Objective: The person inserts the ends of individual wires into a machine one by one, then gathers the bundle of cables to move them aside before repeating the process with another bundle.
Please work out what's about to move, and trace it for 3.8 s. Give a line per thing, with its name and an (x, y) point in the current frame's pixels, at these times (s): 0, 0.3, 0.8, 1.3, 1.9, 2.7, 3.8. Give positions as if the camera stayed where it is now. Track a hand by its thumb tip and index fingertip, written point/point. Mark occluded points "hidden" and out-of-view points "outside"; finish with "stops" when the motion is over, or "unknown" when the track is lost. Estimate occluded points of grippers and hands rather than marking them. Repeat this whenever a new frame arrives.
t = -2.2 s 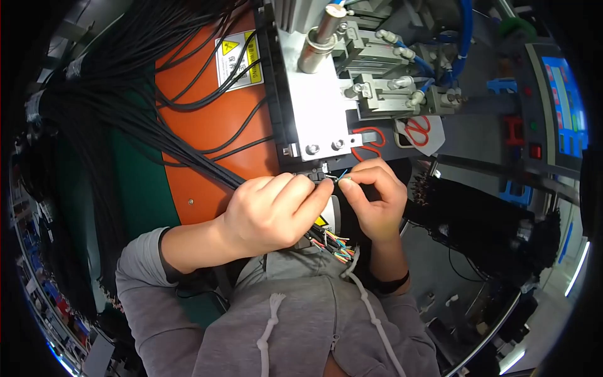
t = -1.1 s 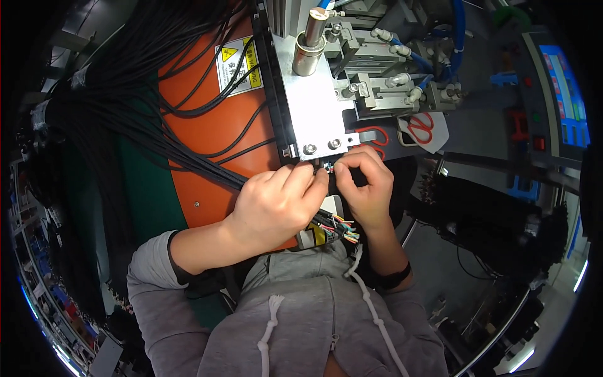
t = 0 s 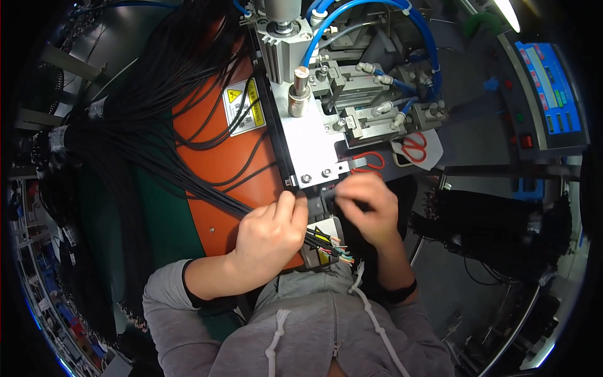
bundle of black cables with coloured wire ends: (193, 186) (202, 174) (203, 183) (206, 186) (199, 190) (200, 188) (203, 184)
left hand: (292, 214)/(297, 201) (327, 220)/(337, 205) (312, 220)/(318, 202) (305, 220)/(318, 197) (306, 212)/(323, 196) (298, 213)/(305, 199) (312, 218)/(316, 204)
right hand: (334, 205)/(336, 198) (341, 218)/(349, 209) (325, 217)/(337, 205) (338, 204)/(350, 203) (336, 194)/(340, 194) (327, 189)/(332, 187) (331, 207)/(344, 202)

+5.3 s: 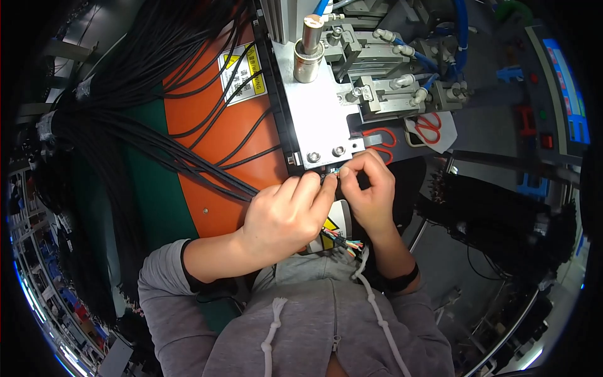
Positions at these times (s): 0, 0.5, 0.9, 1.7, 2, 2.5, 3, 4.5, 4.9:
bundle of black cables with coloured wire ends: (188, 164) (188, 158) (193, 160) (192, 158) (194, 160) (192, 162) (192, 164) (177, 154) (164, 154)
left hand: (311, 195)/(329, 176) (296, 198)/(302, 183) (338, 210)/(350, 193) (323, 208)/(328, 195) (318, 209)/(330, 190) (313, 200)/(333, 180) (313, 193)/(323, 177) (303, 197)/(307, 176) (323, 216)/(334, 200)
right hand: (342, 170)/(349, 173) (345, 165)/(351, 166) (356, 220)/(364, 206) (343, 202)/(359, 194) (349, 202)/(360, 195) (344, 170)/(348, 170) (338, 173)/(344, 174) (323, 225)/(323, 218) (340, 209)/(356, 201)

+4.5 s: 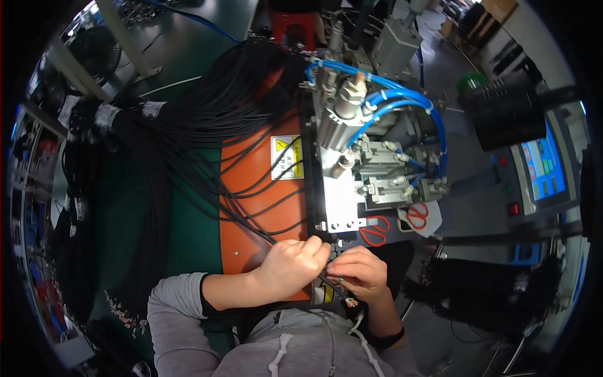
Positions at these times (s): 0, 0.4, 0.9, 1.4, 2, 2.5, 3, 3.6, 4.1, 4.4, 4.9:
bundle of black cables with coloured wire ends: (221, 203) (218, 199) (236, 207) (238, 207) (240, 207) (240, 208) (239, 211) (233, 217) (234, 214) (234, 216) (243, 211)
left hand: (314, 258)/(320, 243) (330, 271)/(340, 259) (334, 263)/(332, 255) (332, 268)/(332, 259) (320, 262)/(335, 251) (319, 266)/(335, 251) (323, 259)/(338, 250) (323, 260)/(333, 247) (326, 251)/(337, 242) (308, 259)/(317, 247) (334, 267)/(338, 258)
right hand: (327, 280)/(330, 273) (343, 267)/(356, 261) (338, 261)/(352, 246) (332, 266)/(345, 257) (344, 267)/(352, 261) (346, 259)/(354, 255) (345, 261)/(351, 257) (347, 245)/(349, 246) (344, 241)/(347, 242) (343, 245)/(348, 242) (345, 269)/(366, 246)

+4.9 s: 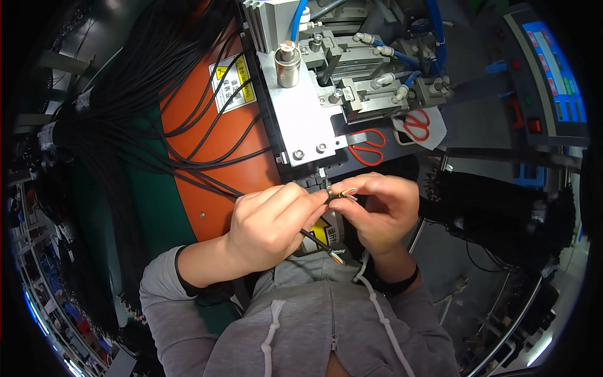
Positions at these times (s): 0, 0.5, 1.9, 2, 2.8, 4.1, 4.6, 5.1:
bundle of black cables with coloured wire ends: (184, 168) (184, 167) (182, 169) (182, 168) (183, 167) (177, 162) (180, 164) (171, 167)
left hand: (317, 209)/(320, 197) (308, 207)/(308, 201) (301, 201)/(318, 178) (301, 201)/(319, 178) (300, 193)/(307, 178) (308, 203)/(304, 203) (306, 203)/(321, 187) (307, 198)/(322, 180)
right hand: (331, 211)/(355, 176) (329, 199)/(338, 191) (333, 174)/(336, 172) (333, 174)/(336, 172) (331, 168)/(335, 165) (320, 201)/(325, 187) (338, 195)/(347, 194) (333, 175)/(336, 173)

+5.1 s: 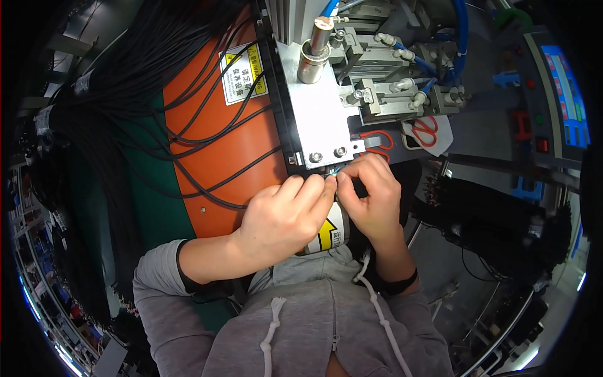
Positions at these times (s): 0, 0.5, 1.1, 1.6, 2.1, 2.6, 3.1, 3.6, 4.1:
bundle of black cables with coloured wire ends: (174, 158) (167, 153) (88, 145) (110, 128) (127, 128) (124, 143) (97, 165) (219, 180) (193, 167)
left hand: (315, 198)/(332, 180) (314, 189)/(320, 175) (214, 171)/(205, 145) (114, 107)/(113, 102) (128, 103)/(134, 106) (123, 136)/(127, 130) (56, 162)/(61, 161) (192, 182)/(188, 137) (309, 209)/(327, 191)
right hand: (343, 175)/(346, 174) (337, 167)/(342, 169) (310, 216)/(300, 206) (121, 150)/(142, 138) (133, 120)/(136, 131) (129, 142)/(134, 139) (83, 180)/(87, 177) (321, 218)/(291, 218) (355, 215)/(350, 196)

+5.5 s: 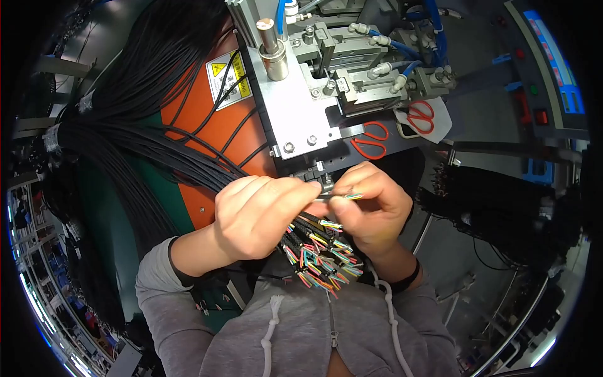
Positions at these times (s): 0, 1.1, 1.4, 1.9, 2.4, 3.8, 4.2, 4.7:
bundle of black cables with coloured wire ends: (188, 165) (197, 167) (202, 170) (198, 174) (195, 168) (195, 166) (198, 167) (197, 172)
left hand: (314, 209)/(311, 188) (303, 195)/(315, 182) (304, 194)/(320, 182) (305, 194)/(309, 174) (301, 183)/(313, 168) (302, 201)/(305, 180) (304, 199)/(326, 175) (304, 189)/(315, 168)
right hand: (333, 200)/(345, 186) (337, 193)/(347, 188) (341, 191)/(345, 186) (333, 167)/(337, 167) (328, 160)/(332, 160) (335, 177)/(343, 175) (339, 167)/(345, 168) (333, 163)/(338, 166)

